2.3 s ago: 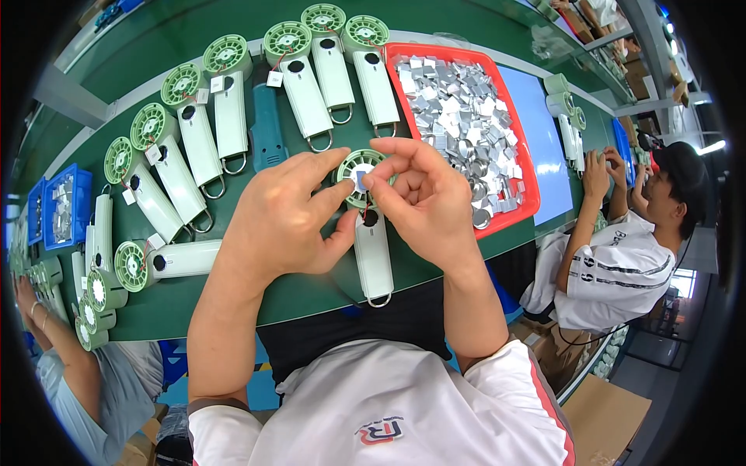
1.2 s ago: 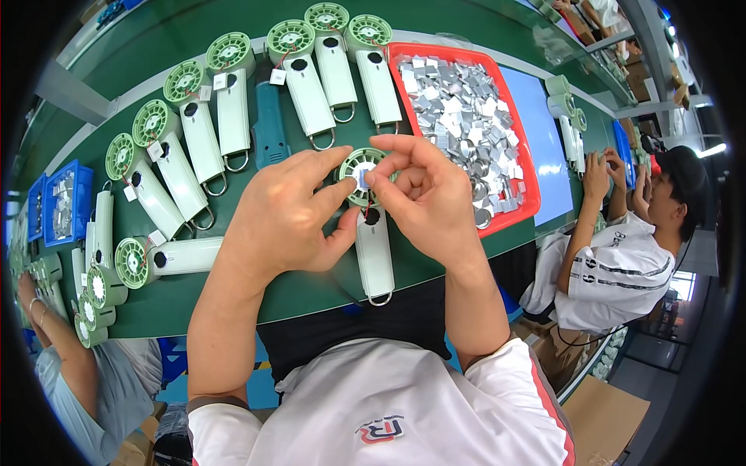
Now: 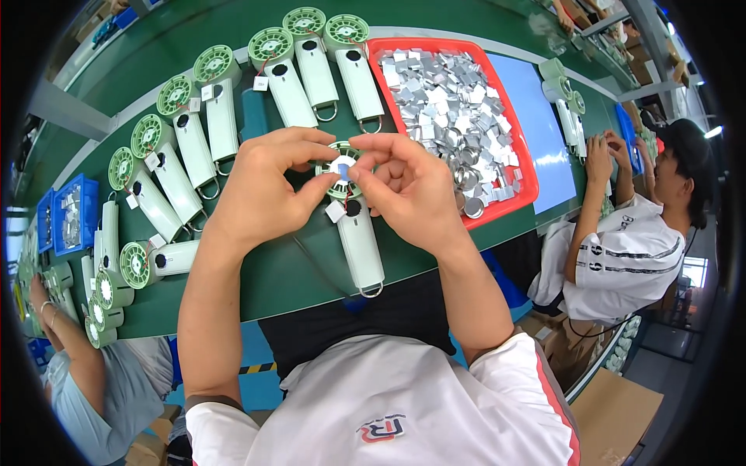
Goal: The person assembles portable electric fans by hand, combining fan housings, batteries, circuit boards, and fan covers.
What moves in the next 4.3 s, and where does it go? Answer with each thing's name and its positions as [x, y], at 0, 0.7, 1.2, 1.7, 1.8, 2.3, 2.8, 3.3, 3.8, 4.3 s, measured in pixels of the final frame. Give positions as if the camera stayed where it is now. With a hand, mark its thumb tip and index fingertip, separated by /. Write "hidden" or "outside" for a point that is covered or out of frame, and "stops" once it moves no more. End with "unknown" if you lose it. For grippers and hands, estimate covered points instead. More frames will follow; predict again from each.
left hand: [326, 178]/[332, 153] [320, 179]/[334, 154] [334, 160]/[335, 142] [336, 166]/[336, 153] [334, 167]/[335, 158] [328, 168]/[326, 162] [329, 165]/[330, 157] [325, 174]/[325, 169] stops
right hand: [353, 176]/[352, 143] [352, 172]/[352, 141] [357, 161]/[355, 127] [356, 164]/[352, 129] [357, 164]/[353, 130] [360, 166]/[355, 137] [353, 162]/[347, 131] [364, 162]/[359, 145] [355, 170]/[358, 162] [355, 169]/[359, 161]

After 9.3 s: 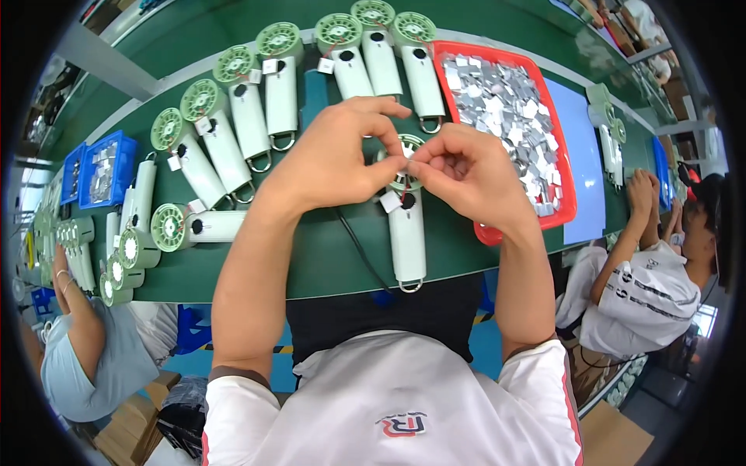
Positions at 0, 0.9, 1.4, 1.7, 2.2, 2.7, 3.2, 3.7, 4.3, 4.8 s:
right hand: [412, 169]/[422, 165] [412, 168]/[417, 166] [409, 163]/[417, 163] [408, 161]/[416, 160] [406, 161]/[417, 160] [408, 161]/[419, 161] [410, 154]/[419, 158] [408, 162]/[419, 161] stops

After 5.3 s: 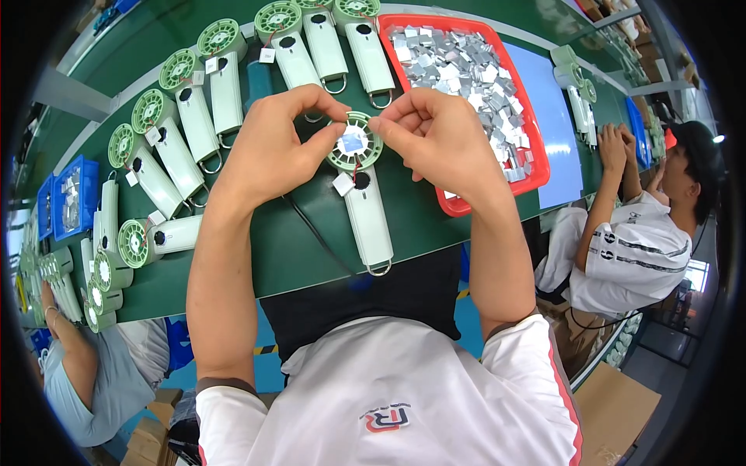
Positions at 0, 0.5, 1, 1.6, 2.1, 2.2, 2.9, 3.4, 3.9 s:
left hand: [333, 131]/[333, 118] [333, 130]/[336, 104] [329, 133]/[333, 110] [332, 134]/[335, 110] [335, 145]/[337, 115] [336, 145]/[338, 114] [329, 137]/[337, 114] [329, 138]/[338, 114] [316, 135]/[330, 116]
right hand: [373, 128]/[388, 127] [359, 137]/[384, 119] [360, 137]/[382, 122] [361, 142]/[381, 125] [362, 142]/[380, 127] [360, 147]/[380, 128] [359, 139]/[378, 125] [363, 141]/[379, 126] [413, 209]/[418, 206]

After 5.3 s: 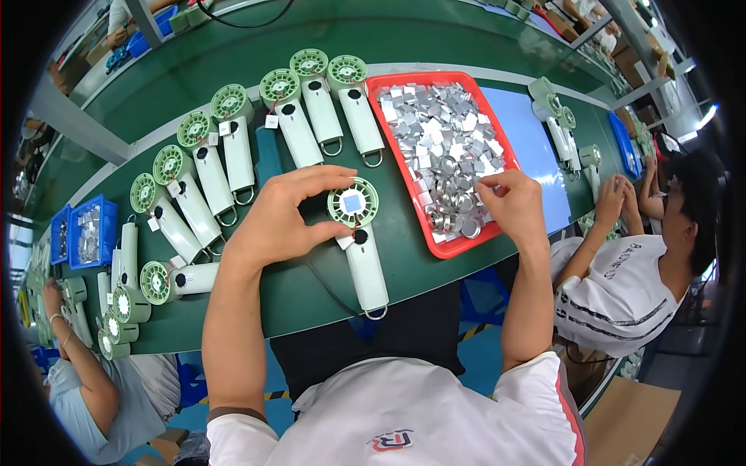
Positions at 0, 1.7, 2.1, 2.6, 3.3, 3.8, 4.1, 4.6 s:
left hand: [344, 234]/[354, 178] [348, 232]/[349, 165] [348, 231]/[349, 165] [348, 232]/[349, 165] [349, 231]/[346, 176] [344, 232]/[339, 202] [343, 233]/[340, 204] [346, 233]/[334, 198]
right hand: [482, 187]/[485, 180] [372, 207]/[361, 196] [372, 207]/[361, 196] [371, 208]/[360, 197] [370, 208]/[362, 201] [383, 198]/[371, 189] [384, 197]/[376, 188] [367, 207]/[358, 194]

